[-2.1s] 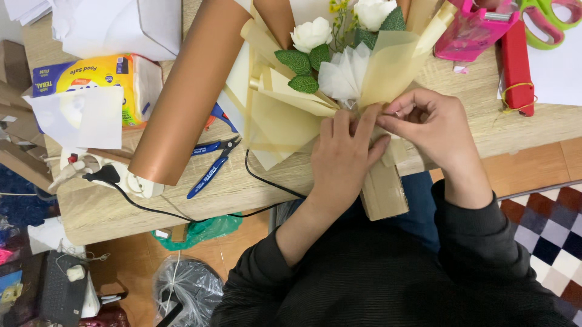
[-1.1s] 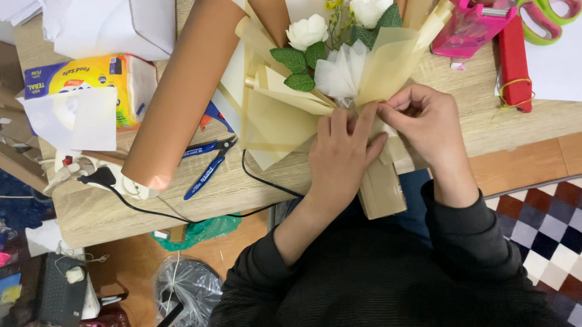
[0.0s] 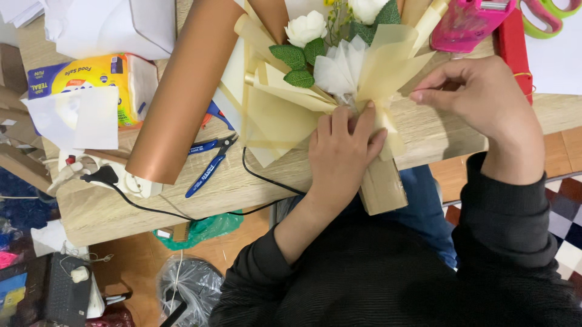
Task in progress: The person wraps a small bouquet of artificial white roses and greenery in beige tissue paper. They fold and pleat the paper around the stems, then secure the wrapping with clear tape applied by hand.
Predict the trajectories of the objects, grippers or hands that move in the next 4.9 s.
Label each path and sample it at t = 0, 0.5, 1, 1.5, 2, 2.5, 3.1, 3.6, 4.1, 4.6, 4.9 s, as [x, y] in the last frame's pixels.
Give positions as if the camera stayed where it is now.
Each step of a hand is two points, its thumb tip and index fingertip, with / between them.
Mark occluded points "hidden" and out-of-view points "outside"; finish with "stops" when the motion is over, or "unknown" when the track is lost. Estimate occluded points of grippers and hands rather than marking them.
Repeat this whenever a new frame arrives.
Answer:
wrapped white rose bouquet: [340, 66] [340, 66] [342, 65] [341, 65] [341, 66] [349, 67] [372, 97] [361, 105] [373, 109] [376, 89] [389, 89]
translucent beige wrapping sheet: [382, 80] [383, 77] [383, 76] [382, 77] [384, 76] [398, 80] [457, 130] [449, 129] [456, 117] [449, 105] [449, 110]
strip of clear tape: [400, 97] [388, 104] [390, 103] [391, 100] [386, 99] hidden hidden hidden hidden hidden hidden
left hand: [378, 123]/[369, 106] [383, 124]/[370, 106] [383, 123]/[370, 106] [378, 123]/[368, 106] [382, 125]/[368, 107] [379, 131]/[368, 114] [400, 154]/[323, 123] [384, 149]/[354, 114] [396, 152]/[391, 160] [390, 147]/[372, 117] [401, 150]/[380, 124]
right hand: [412, 95]/[416, 94] [398, 99]/[399, 117] [403, 103]/[408, 117] [404, 97]/[408, 102] [396, 94]/[399, 99] [386, 95]/[393, 97] [396, 106]/[398, 99] [420, 92]/[425, 82] [402, 137]/[426, 121] [491, 140]/[497, 78] [459, 114]/[457, 105]

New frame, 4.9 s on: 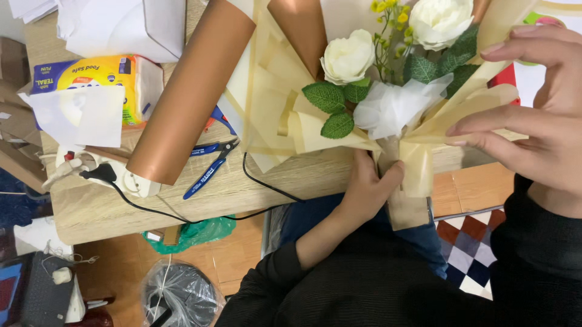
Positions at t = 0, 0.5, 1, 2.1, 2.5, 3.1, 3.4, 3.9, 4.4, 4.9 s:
wrapped white rose bouquet: [389, 104] [388, 106] [395, 117] [364, 80] [363, 78] [368, 69] stops
translucent beige wrapping sheet: [446, 127] [441, 129] [446, 145] [400, 103] [409, 96] [412, 92] [415, 91] [412, 93] [401, 91] [405, 91]
left hand: [399, 163]/[379, 137] [398, 146]/[389, 125] [397, 152]/[388, 138] [379, 131]/[341, 125] [380, 124]/[380, 116] [377, 116]/[379, 107] [378, 117]/[379, 112] [378, 116]/[382, 119] [370, 115]/[370, 112] [369, 117]/[372, 118]
right hand: [456, 130]/[454, 122] [436, 156]/[490, 95] [448, 185]/[493, 153] [403, 140]/[409, 127] [392, 122]/[403, 112] [388, 120]/[405, 112] [383, 120]/[393, 113] [387, 119]/[394, 117] [383, 119]/[391, 115] [381, 118]/[392, 115]

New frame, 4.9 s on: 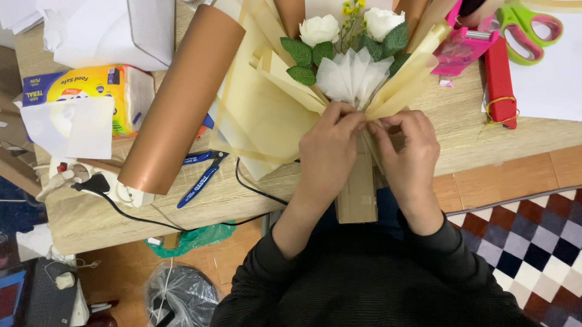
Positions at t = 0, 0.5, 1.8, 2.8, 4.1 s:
wrapped white rose bouquet: [352, 74] [347, 73] [338, 74] [339, 71] [341, 114]
translucent beige wrapping sheet: [395, 95] [390, 92] [370, 95] [376, 93] [402, 136]
left hand: [359, 122]/[362, 123] [356, 121]/[363, 127] [346, 104]/[345, 102] [358, 147]/[311, 117] [368, 159]/[343, 125]
right hand: [372, 123]/[383, 119] [369, 124]/[375, 121] [365, 124]/[367, 124] [366, 119]/[367, 122] [392, 143]/[380, 150]

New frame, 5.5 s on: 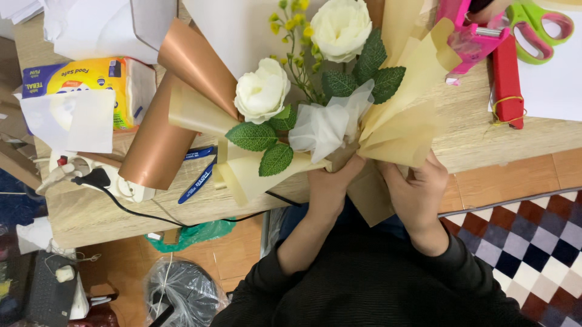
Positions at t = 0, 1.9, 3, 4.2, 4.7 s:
wrapped white rose bouquet: [327, 122] [370, 135] [347, 134] [313, 112] [330, 136]
translucent beige wrapping sheet: [398, 138] [424, 147] [403, 134] [376, 122] [402, 147]
left hand: [367, 154]/[334, 125] [382, 167]/[383, 144] [376, 157]/[363, 137] [358, 151]/[343, 128] [368, 163]/[352, 144]
right hand: [385, 155]/[388, 150] [391, 138]/[422, 157] [398, 144]/[402, 177] [454, 150]/[450, 149] [435, 189]/[454, 160]

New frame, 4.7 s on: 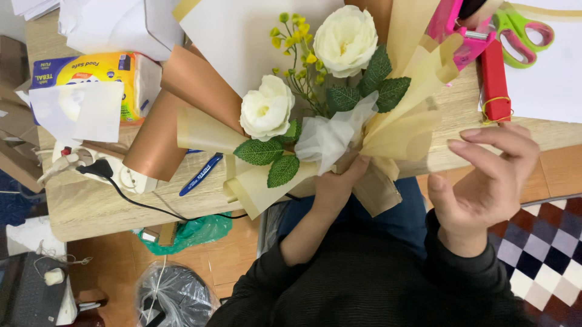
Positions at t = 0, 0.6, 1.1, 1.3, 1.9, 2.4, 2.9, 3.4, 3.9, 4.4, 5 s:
wrapped white rose bouquet: [329, 131] [338, 126] [344, 123] [351, 123] [322, 118] [334, 107] [318, 93] [324, 82] [355, 59] stops
translucent beige wrapping sheet: [398, 141] [403, 139] [407, 132] [413, 128] [377, 133] [386, 129] [354, 120] [401, 119] [452, 115] [360, 155] [291, 129]
strip of clear tape: hidden hidden hidden hidden hidden hidden hidden hidden hidden [385, 175] [432, 142]
left hand: [366, 156]/[350, 139] [369, 154]/[359, 138] [373, 154]/[360, 135] [373, 156]/[366, 141] [351, 150]/[342, 132] [360, 150]/[340, 125] [339, 135]/[335, 130] [349, 127]/[317, 99] [346, 123]/[297, 83] [365, 139]/[348, 130] [280, 112]/[274, 89]
right hand: [429, 170]/[446, 144] [446, 168]/[454, 154] [421, 140]/[460, 125] [390, 118]/[417, 140] [472, 146]/[459, 144] [437, 145]/[433, 139] [372, 149]/[382, 125] [404, 143]/[419, 126] [458, 141]/[473, 147] [381, 175]/[387, 183] [436, 142]/[449, 146]

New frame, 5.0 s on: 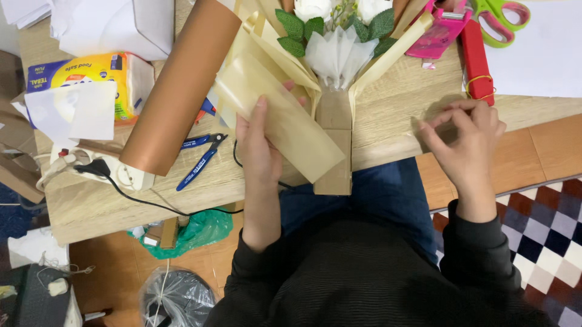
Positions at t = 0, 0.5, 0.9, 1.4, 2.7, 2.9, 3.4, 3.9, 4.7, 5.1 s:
translucent beige wrapping sheet: [278, 116] [307, 135] [357, 141] [365, 106] [350, 100] [353, 96] [340, 109] [357, 98] [347, 89] [347, 94]
strip of clear tape: [417, 124] [430, 121] hidden hidden hidden hidden hidden hidden hidden hidden
left hand: [266, 99]/[260, 79] [301, 116]/[281, 96] [365, 155]/[324, 105] [335, 110]/[324, 104] [309, 130]/[304, 111] [309, 137]/[310, 127] [310, 136]/[307, 112] [325, 130]/[309, 97] [303, 113]/[286, 95] [303, 120]/[274, 94]
right hand: [421, 124]/[434, 127] [419, 127]/[445, 108] [359, 174]/[374, 140] [402, 107]/[403, 105] [376, 109]/[386, 95] [383, 104]/[390, 90] [387, 107]/[388, 99] [401, 96]/[398, 88] [388, 100]/[391, 87] [381, 103]/[388, 85]

